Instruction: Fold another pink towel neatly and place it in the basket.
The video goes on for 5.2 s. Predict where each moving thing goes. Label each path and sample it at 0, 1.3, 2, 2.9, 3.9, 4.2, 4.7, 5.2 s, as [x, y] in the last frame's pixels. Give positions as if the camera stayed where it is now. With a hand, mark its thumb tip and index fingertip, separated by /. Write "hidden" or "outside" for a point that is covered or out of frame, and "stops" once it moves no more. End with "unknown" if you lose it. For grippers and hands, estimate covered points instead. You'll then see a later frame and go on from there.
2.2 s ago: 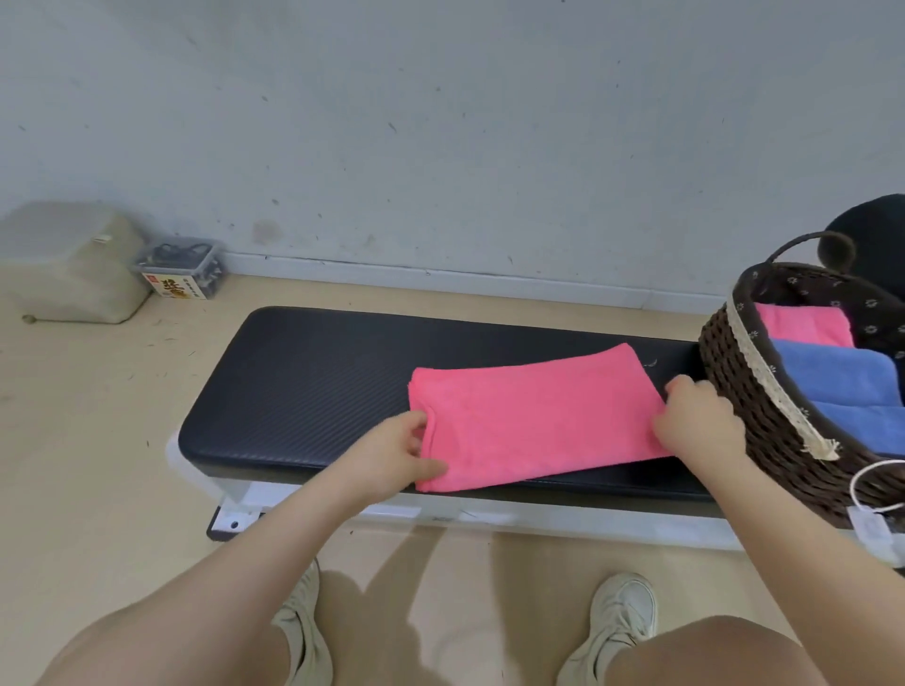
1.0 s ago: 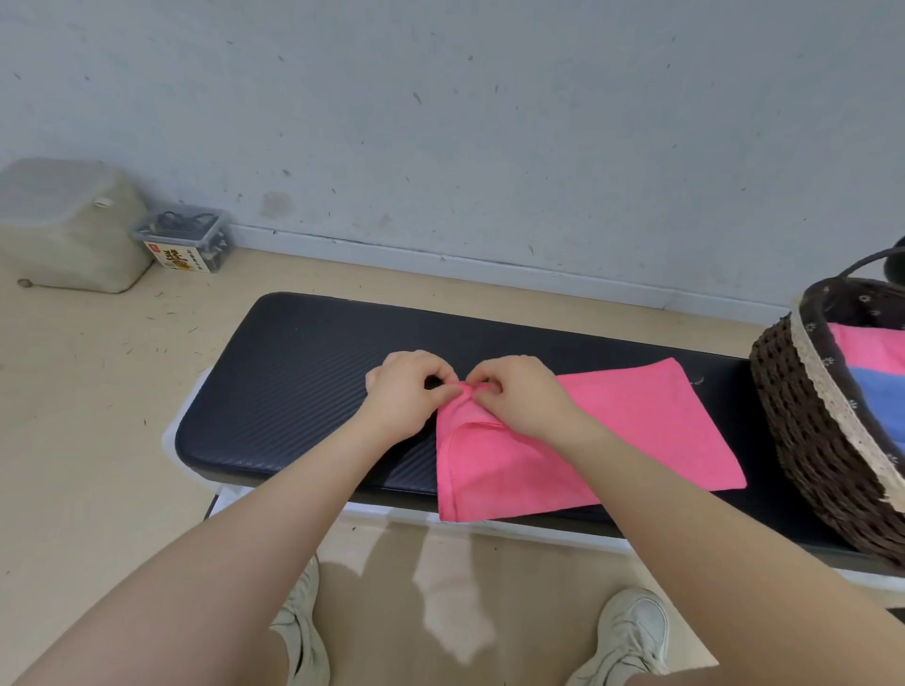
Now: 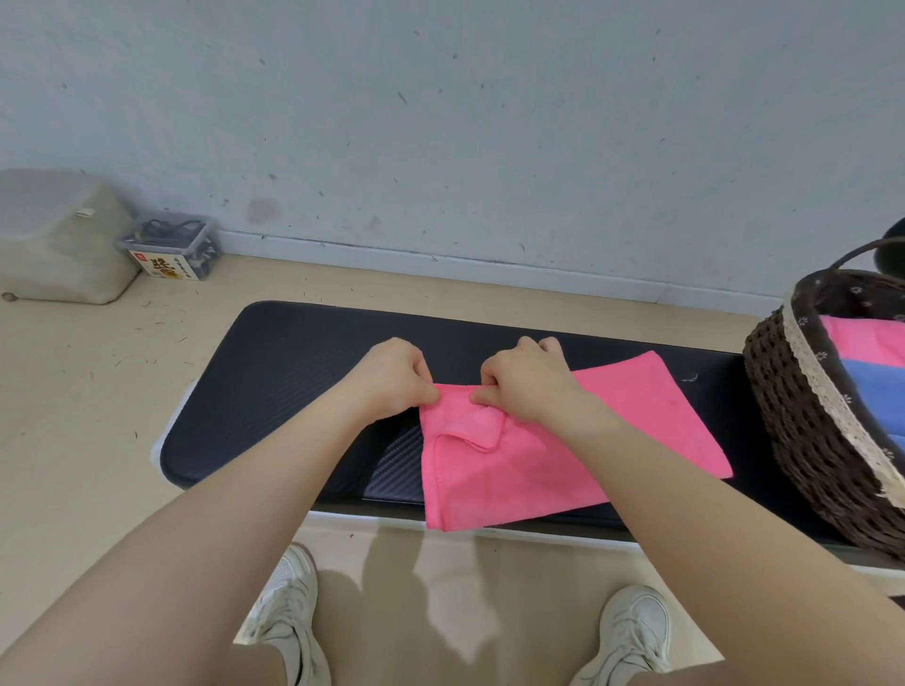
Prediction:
pink towel: [552, 453] [582, 424] [551, 433] [511, 411] [552, 412] [523, 412] [446, 410] [448, 404]
left hand: [429, 390]/[429, 391] [413, 387]/[418, 385] [480, 415]/[429, 369] [483, 402]/[445, 345] [576, 464]/[542, 364] [507, 359]/[509, 346] [427, 376]/[419, 339] [396, 388]/[403, 364]
right hand: [471, 387]/[496, 397] [480, 370]/[495, 342] [653, 417]/[686, 394] [527, 409]/[533, 366] [632, 391]/[628, 394] [554, 333]/[553, 298] [467, 371]/[456, 337] [438, 440]/[492, 349]

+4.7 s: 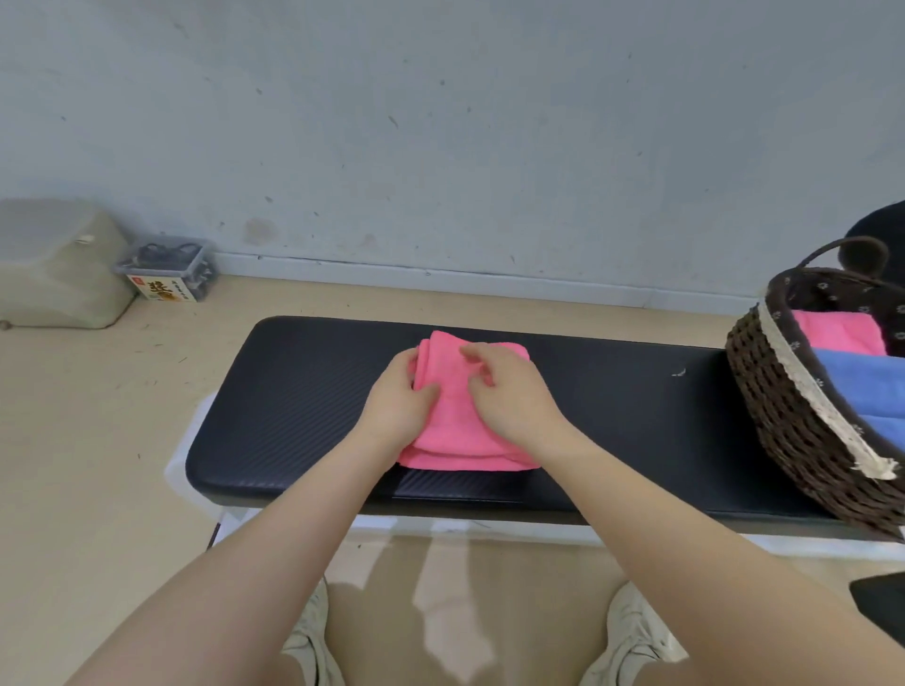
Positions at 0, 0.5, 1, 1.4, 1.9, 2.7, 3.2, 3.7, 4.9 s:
pink towel: [455, 410] [457, 405] [487, 413] [571, 414] [578, 410] [508, 395] [511, 425] [560, 471] [874, 349]
left hand: [436, 379]/[426, 346] [407, 392]/[411, 370] [483, 459]/[454, 359] [568, 454]/[548, 369] [577, 489]/[555, 369] [462, 370]/[472, 348] [501, 389]/[516, 327] [520, 452]/[525, 416] [815, 345]/[785, 314]
right hand: [474, 372]/[461, 342] [449, 439]/[494, 352] [516, 411]/[537, 431] [603, 422]/[614, 412] [588, 419]/[592, 385] [467, 476]/[480, 402] [493, 451]/[525, 401] [573, 495]/[583, 477] [875, 345]/[891, 332]

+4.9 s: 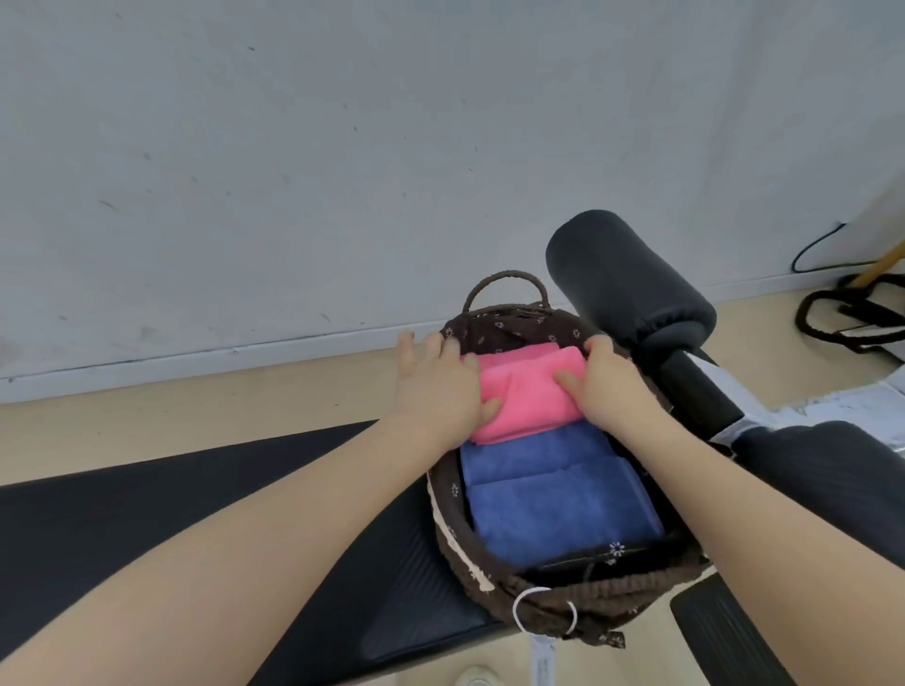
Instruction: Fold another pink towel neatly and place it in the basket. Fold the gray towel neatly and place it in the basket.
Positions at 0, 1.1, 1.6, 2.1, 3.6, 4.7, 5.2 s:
pink towel: [527, 396] [504, 381] stops
left hand: [491, 396]/[466, 364] outside unknown
right hand: [560, 377]/[579, 357] outside outside unknown

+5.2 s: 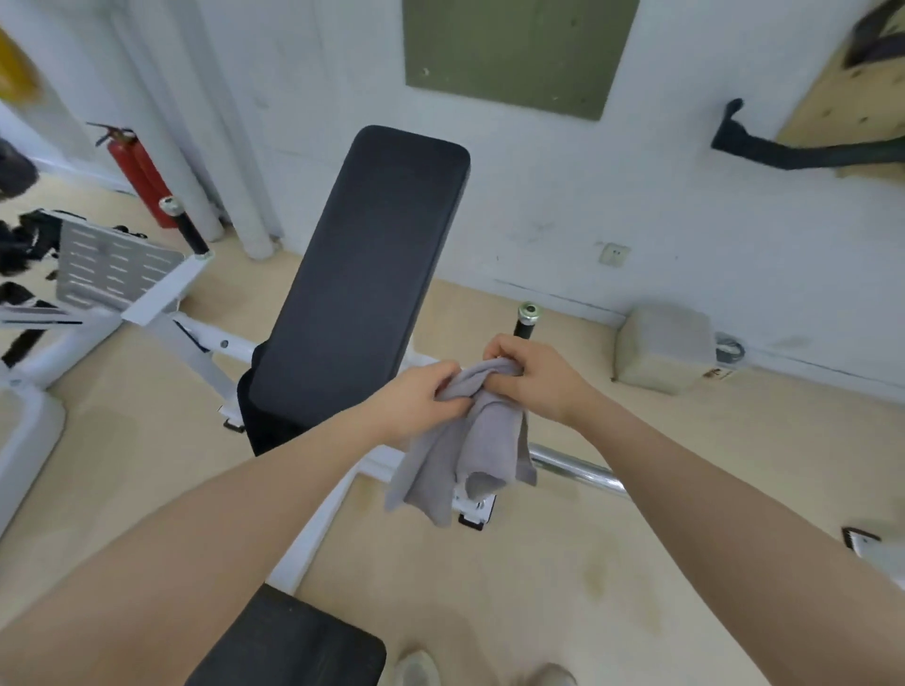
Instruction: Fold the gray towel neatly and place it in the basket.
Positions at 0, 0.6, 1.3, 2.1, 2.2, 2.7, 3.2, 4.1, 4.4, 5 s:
gray towel: [467, 438] outside outside outside outside outside outside outside outside outside
left hand: [470, 400]/[448, 403] outside outside outside outside outside outside outside outside outside
right hand: [487, 382]/[487, 375] outside outside outside outside outside outside outside outside outside

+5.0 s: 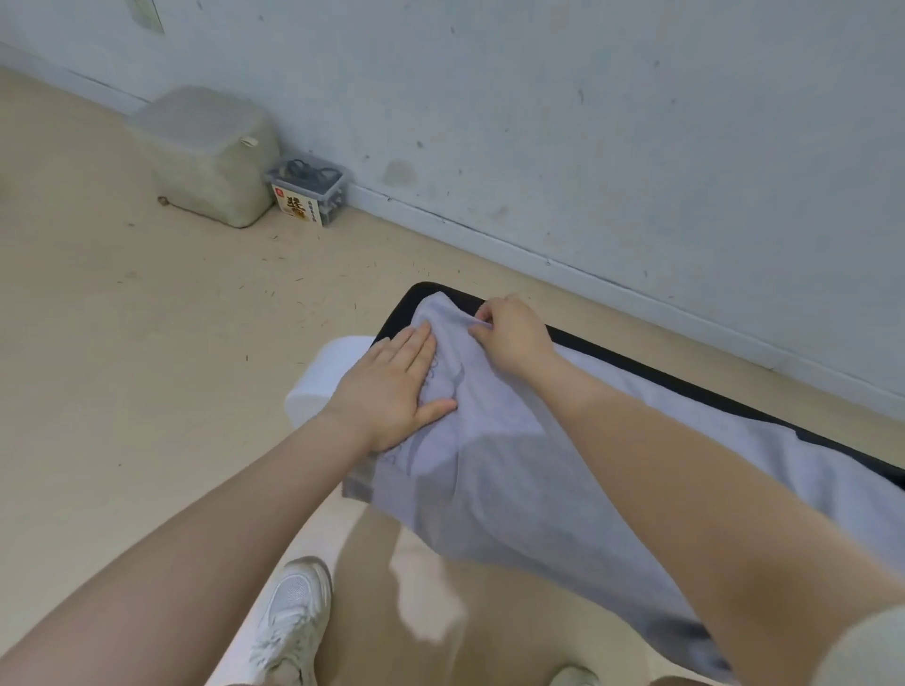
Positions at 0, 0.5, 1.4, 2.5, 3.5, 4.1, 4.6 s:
gray towel: [544, 467] [574, 469] [615, 487] [595, 439] [599, 466] [632, 501] [641, 509]
left hand: [454, 398]/[432, 327] [464, 363]/[454, 304] [807, 610]/[814, 549] [804, 481]/[771, 411] [779, 647]/[784, 496] [766, 660]/[829, 642] [746, 651]/[816, 616]
right hand: [474, 324]/[480, 319] [472, 326]/[472, 286] [873, 682]/[870, 640] [865, 485]/[856, 448] [861, 592]/[872, 543] outside outside

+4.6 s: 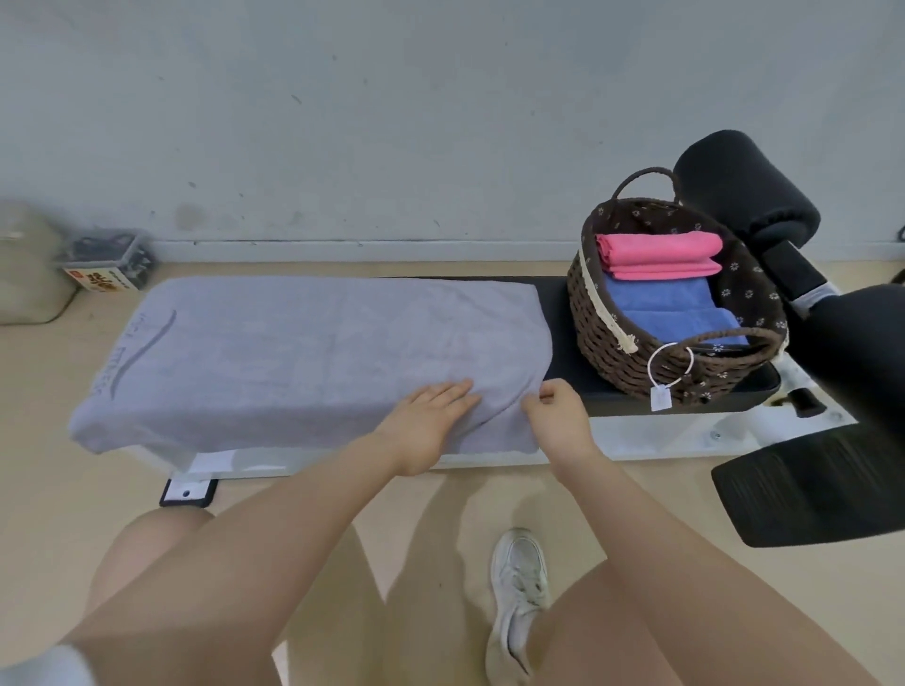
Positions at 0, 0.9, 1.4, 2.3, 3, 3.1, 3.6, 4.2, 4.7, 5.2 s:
gray towel: [325, 361] [298, 351] [272, 355] [270, 378] [276, 385] [274, 386] [271, 381] [269, 389] [276, 344] [306, 367]
left hand: [436, 421]/[476, 381] [80, 428]/[79, 432] [106, 413]/[117, 420] [213, 341]/[202, 345] [229, 345]/[224, 349] [224, 348]/[224, 355] [221, 343]/[226, 343] [218, 335]/[225, 342] [80, 246]/[92, 242] [55, 275]/[57, 277]
right hand: [529, 398]/[529, 402] [151, 376]/[129, 360] [132, 393]/[103, 382] [218, 343]/[222, 328] [237, 347]/[236, 343] [230, 349]/[229, 348] [246, 350]/[221, 344] [233, 361]/[234, 336] [368, 361]/[362, 369] [451, 266]/[442, 257]

